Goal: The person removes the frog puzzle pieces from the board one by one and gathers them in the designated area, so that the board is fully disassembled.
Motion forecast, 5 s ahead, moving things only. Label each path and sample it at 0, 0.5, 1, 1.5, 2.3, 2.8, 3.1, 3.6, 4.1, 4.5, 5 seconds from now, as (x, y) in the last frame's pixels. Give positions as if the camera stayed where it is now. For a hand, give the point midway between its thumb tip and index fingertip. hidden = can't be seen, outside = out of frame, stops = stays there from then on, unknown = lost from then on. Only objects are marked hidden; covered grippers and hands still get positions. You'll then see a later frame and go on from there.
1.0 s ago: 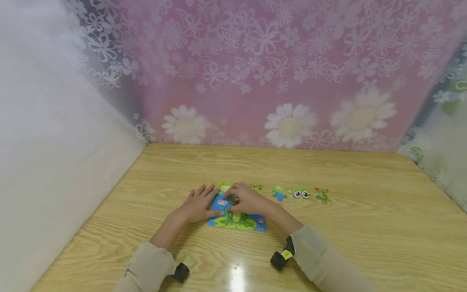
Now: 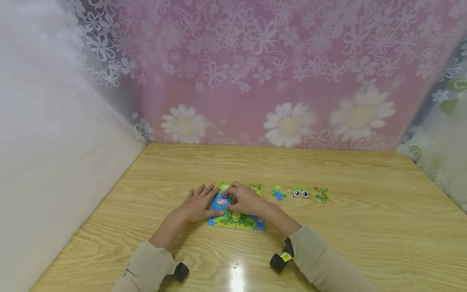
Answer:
blue puzzle piece with pink lotus flower: (223, 201) (223, 201) (224, 201) (244, 196) (276, 200) (280, 207) stops
right hand: (229, 202) (229, 202) (232, 202) (252, 196) (285, 202) (288, 209) (287, 211) (287, 211) (276, 206) (253, 204) (243, 204)

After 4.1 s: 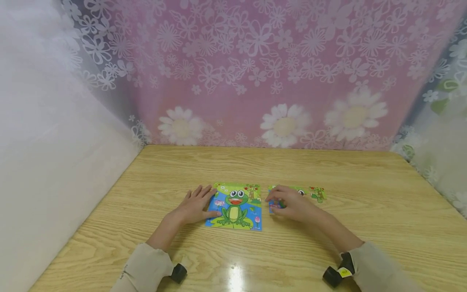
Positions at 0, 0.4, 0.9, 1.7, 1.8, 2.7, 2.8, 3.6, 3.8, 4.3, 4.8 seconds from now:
puzzle piece with frog's red mouth: (236, 204) (236, 204) (235, 204) (235, 202) (235, 202) (268, 198) (272, 200) (297, 205) (299, 207) stops
right hand: (272, 206) (250, 204) (239, 204) (239, 203) (240, 202) (273, 199) (278, 199) (303, 206) (305, 208) stops

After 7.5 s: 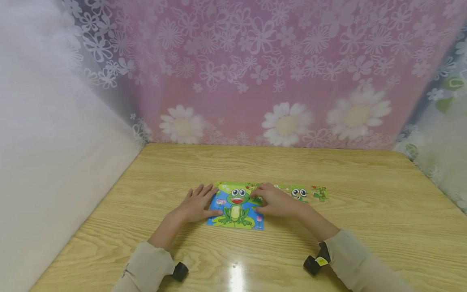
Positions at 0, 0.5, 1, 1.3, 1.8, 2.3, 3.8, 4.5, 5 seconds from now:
blue and green puzzle piece with leaf: (255, 205) (256, 204) (256, 204) (257, 201) (277, 199) (298, 199) (325, 209) stops
right hand: (256, 203) (255, 203) (256, 203) (260, 199) (281, 198) (302, 198) (329, 210) (329, 210) (326, 207)

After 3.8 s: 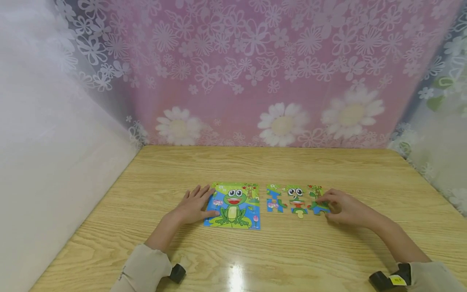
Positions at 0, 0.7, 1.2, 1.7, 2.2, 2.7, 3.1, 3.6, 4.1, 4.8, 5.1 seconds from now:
corner puzzle piece with lotus bud and lily pad: (214, 220) (214, 220) (214, 220) (214, 220) (214, 220) (214, 220) (214, 220) (215, 217) (215, 216) (231, 213) (251, 208)
right hand: (324, 209) (325, 209) (322, 206) (295, 200) (263, 197) (236, 203) (226, 209) (224, 212) (224, 210) (241, 202) (259, 203)

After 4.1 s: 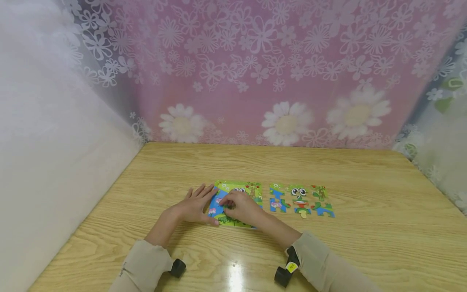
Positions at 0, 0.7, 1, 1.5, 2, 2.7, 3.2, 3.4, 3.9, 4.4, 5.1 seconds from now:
corner puzzle piece with lotus bud and lily pad: (218, 215) (234, 212) (255, 207) (277, 218) (280, 225) stops
right hand: (227, 208) (245, 201) (262, 202) (284, 215) (286, 221) (286, 223) (274, 216) (262, 212) (245, 214) stops

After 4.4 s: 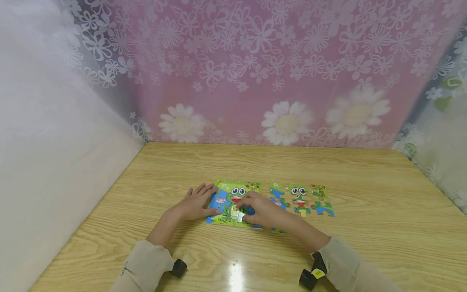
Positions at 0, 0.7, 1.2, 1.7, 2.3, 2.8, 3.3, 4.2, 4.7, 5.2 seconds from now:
puzzle piece with frog's belly and legs: (235, 215) (234, 213) (251, 210) (276, 213) (299, 221) (304, 226) stops
right hand: (244, 213) (245, 210) (262, 208) (287, 212) (309, 219) (313, 225) (314, 227) (315, 227) (308, 220) (274, 213)

